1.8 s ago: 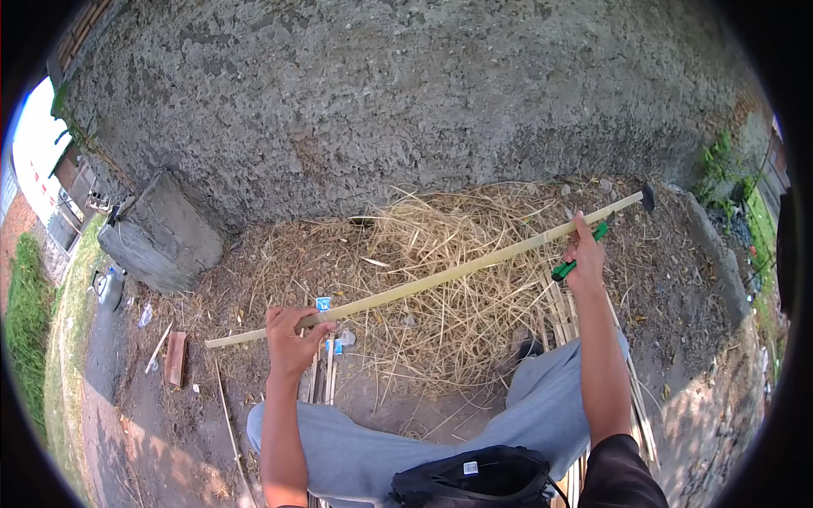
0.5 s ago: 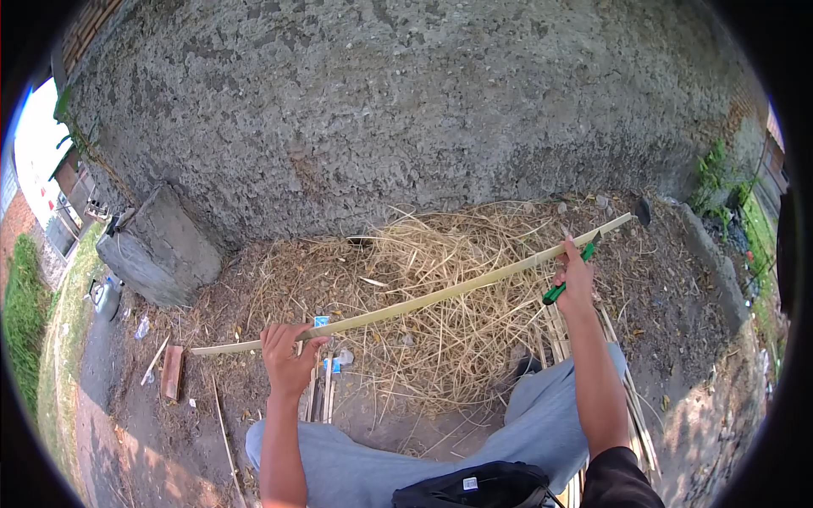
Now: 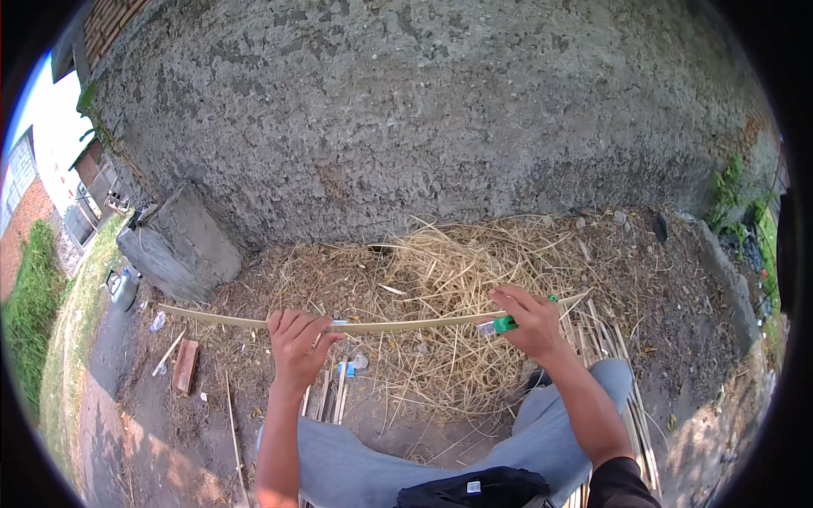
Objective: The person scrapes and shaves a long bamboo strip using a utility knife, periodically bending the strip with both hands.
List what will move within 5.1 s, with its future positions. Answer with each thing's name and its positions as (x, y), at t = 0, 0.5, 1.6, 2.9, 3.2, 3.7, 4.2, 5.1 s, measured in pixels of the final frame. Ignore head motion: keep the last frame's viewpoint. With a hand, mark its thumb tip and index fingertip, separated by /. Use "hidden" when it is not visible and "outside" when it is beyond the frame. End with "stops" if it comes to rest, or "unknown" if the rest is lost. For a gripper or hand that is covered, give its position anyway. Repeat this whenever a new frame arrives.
long bamboo strip: (381, 328) (381, 146) (483, 258) (431, 356) (439, 369) (442, 384) (445, 371) (449, 398)
green utility knife: (518, 319) (502, 318) (517, 306) (460, 362) (478, 337) (488, 336) (488, 326) (529, 311)
left hand: (337, 333)/(326, 323) (407, 225)/(419, 184) (397, 336)/(401, 350) (424, 378)/(431, 394) (426, 390)/(429, 408) (421, 415)/(422, 435) (426, 400)/(434, 413) (429, 427)/(430, 446)
right hand: (504, 309)/(502, 295) (479, 299)/(487, 297) (499, 302)/(511, 315) (456, 362)/(459, 362) (472, 337)/(474, 339) (486, 339)/(487, 339) (486, 327)/(486, 328) (523, 315)/(523, 315)

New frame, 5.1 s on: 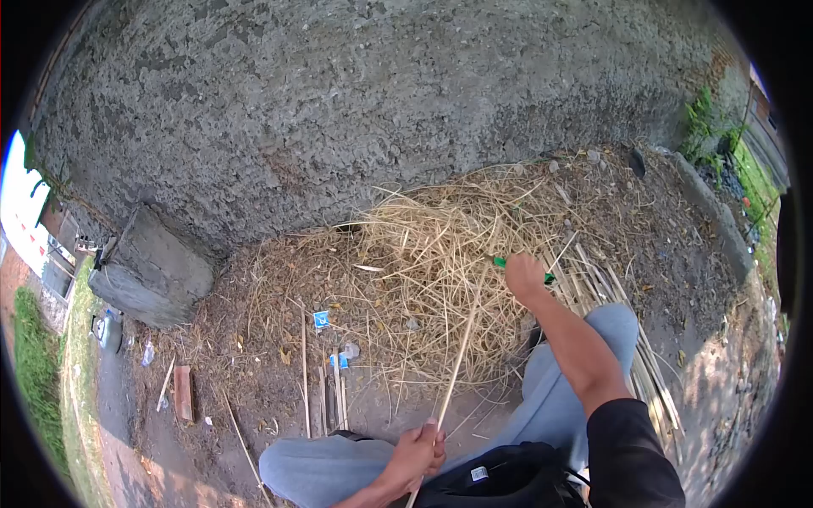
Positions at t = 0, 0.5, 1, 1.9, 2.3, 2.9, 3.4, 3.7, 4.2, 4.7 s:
long bamboo strip: (451, 385) (402, 350) (429, 336) (430, 352) (431, 344) (426, 358) (422, 350) (422, 353) (424, 347) (416, 353)
green utility knife: (518, 268) (473, 293) (473, 289) (468, 306) (460, 306) (470, 292) (483, 275) (473, 275) (460, 300) (440, 349)
left hand: (435, 421)/(441, 441) (388, 394)/(396, 415) (414, 388)/(420, 408) (451, 408)/(421, 416) (424, 391)/(433, 404) (411, 386)/(434, 385) (406, 381)/(431, 378) (397, 374)/(430, 376) (403, 375)/(430, 373) (415, 382)/(423, 379)
right hand: (513, 274)/(513, 274) (471, 303)/(476, 301) (471, 294)/(477, 290) (466, 307)/(467, 307) (460, 312)/(463, 307) (469, 296)/(474, 291) (472, 288)/(484, 279) (471, 278)/(469, 290) (460, 302)/(458, 290) (439, 357)/(443, 347)

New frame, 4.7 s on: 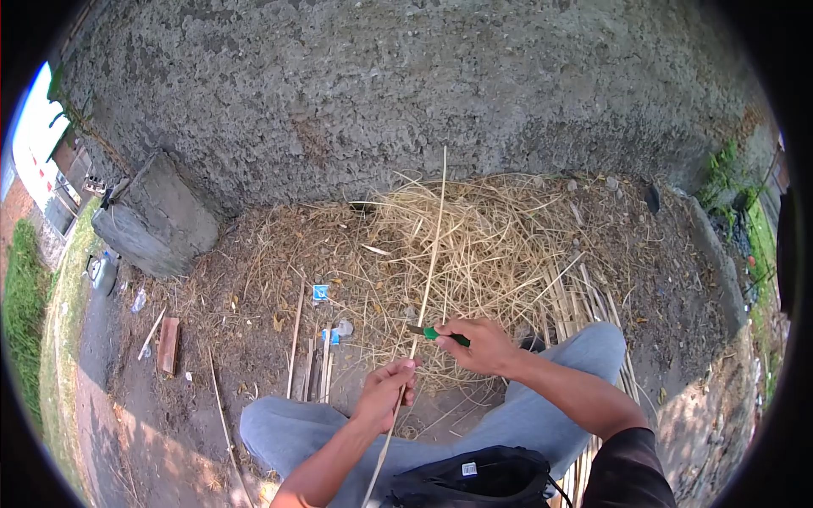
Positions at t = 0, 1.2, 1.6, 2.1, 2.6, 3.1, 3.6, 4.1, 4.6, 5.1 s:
long bamboo strip: (417, 335) (413, 323) (436, 329) (445, 330) (444, 327) (444, 343) (410, 344) (417, 342) (425, 372) (429, 384)
green utility knife: (442, 335) (432, 351) (461, 304) (484, 281) (482, 283) (484, 288) (510, 272) (473, 297) (515, 250) (520, 257)
left hand: (412, 364)/(419, 363) (404, 356)/(418, 362) (421, 368)/(436, 374) (419, 379)/(433, 388) (412, 368)/(420, 392) (427, 407)/(409, 422) (386, 401)/(375, 419) (382, 433)/(371, 435) (355, 483)/(347, 485) (337, 500)/(330, 501)
right hand: (440, 343)/(445, 334) (430, 358)/(430, 345) (456, 308)/(461, 299) (481, 283)/(484, 280) (479, 286)/(482, 278) (490, 283)/(495, 279) (506, 273)/(512, 273) (472, 302)/(478, 297) (510, 252)/(514, 256) (518, 259)/(522, 263)

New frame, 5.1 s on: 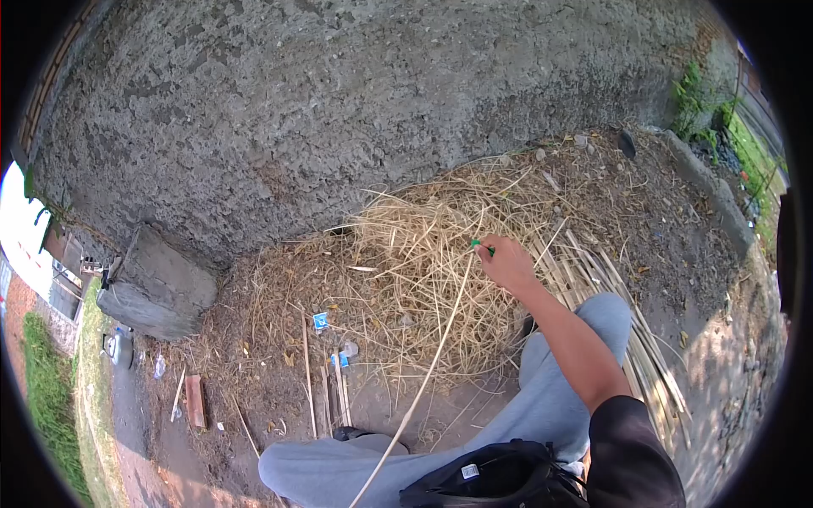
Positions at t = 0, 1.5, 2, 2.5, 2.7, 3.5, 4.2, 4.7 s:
long bamboo strip: (422, 387) (399, 382) (388, 395) (375, 409) (385, 401) (382, 376) (338, 360) (366, 347)
green utility knife: (483, 246) (437, 306) (446, 293) (455, 281) (457, 277) (495, 252) (508, 235) (448, 302)
left hand: outside (374, 494)/(374, 506) unknown
right hand: (480, 249)/(487, 251) (436, 311)/(440, 303) unknown

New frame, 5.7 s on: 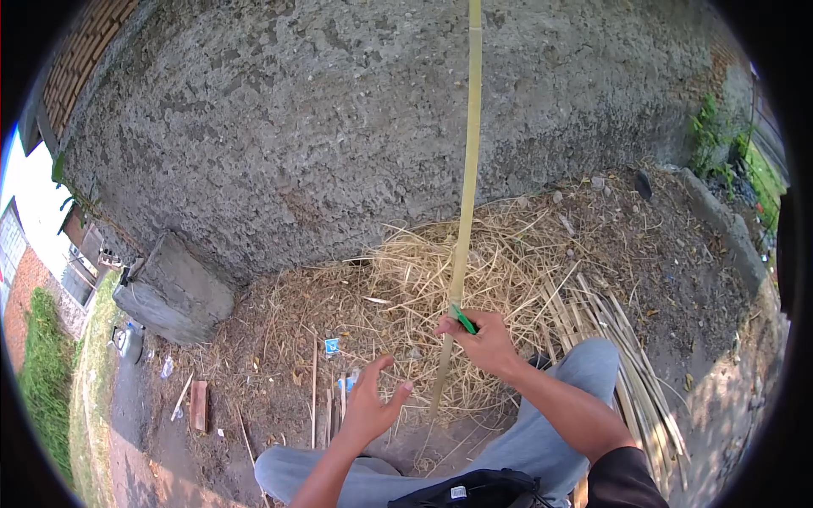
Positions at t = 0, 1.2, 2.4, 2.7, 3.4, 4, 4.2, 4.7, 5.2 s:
long bamboo strip: (469, 190) (432, 318) (429, 326) (424, 329) (434, 353) (435, 354) (438, 356) (440, 354) (442, 347)
green utility knife: (464, 320) (527, 300) (536, 290) (538, 294) (538, 297) stops
left hand: (405, 384)/(385, 359) (285, 382)/(275, 382) (300, 392)/(293, 388) (300, 388)/(287, 382) (372, 396)/(352, 376) (362, 395)/(361, 390) (365, 394)/(365, 394) (371, 393)/(369, 395) (376, 395)/(365, 379)
right hand: (444, 325)/(441, 326) (534, 267)/(521, 275) (543, 259)/(525, 268) (546, 262)/(531, 270) (549, 269)/(537, 274) (541, 270)/(526, 277) stops

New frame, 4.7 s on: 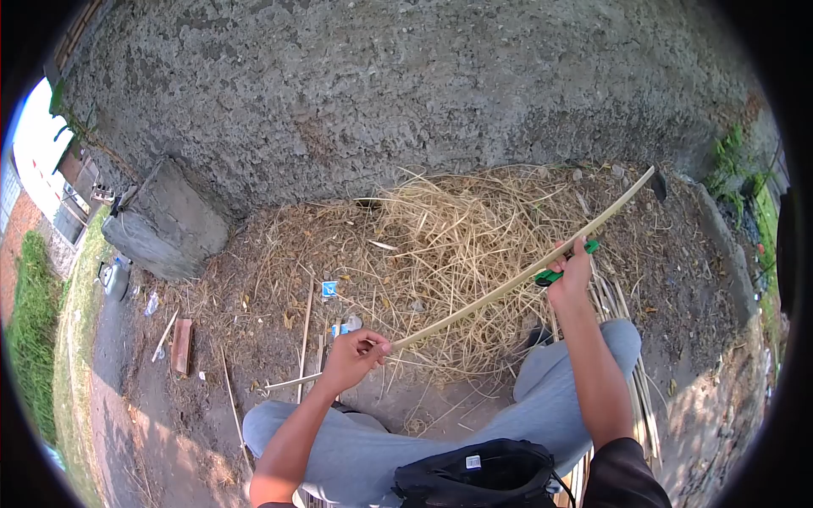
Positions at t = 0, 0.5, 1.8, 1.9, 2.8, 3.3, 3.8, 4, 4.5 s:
long bamboo strip: (470, 309) (474, 302) (455, 252) (450, 254) (446, 260) (435, 290) (440, 320) (439, 324) (431, 330)
green utility knife: (565, 263) (567, 264) (551, 259) (552, 258) (531, 257) (504, 284) (474, 302) (469, 308) (460, 321)
left hand: (386, 346)/(384, 347) (394, 348)/(385, 328) (297, 312)/(302, 296) (294, 311)/(298, 296) (411, 281)/(420, 262) (402, 348)/(421, 358) (413, 363)/(429, 369) (412, 368)/(427, 373) (404, 379)/(418, 386)
right hand: (583, 237)/(569, 242) (583, 237)/(569, 242) (546, 233)/(537, 241) (548, 232)/(539, 241) (516, 235)/(510, 244) (499, 282)/(504, 261) (470, 307)/(476, 299) (465, 315)/(472, 309) (456, 327)/(464, 321)

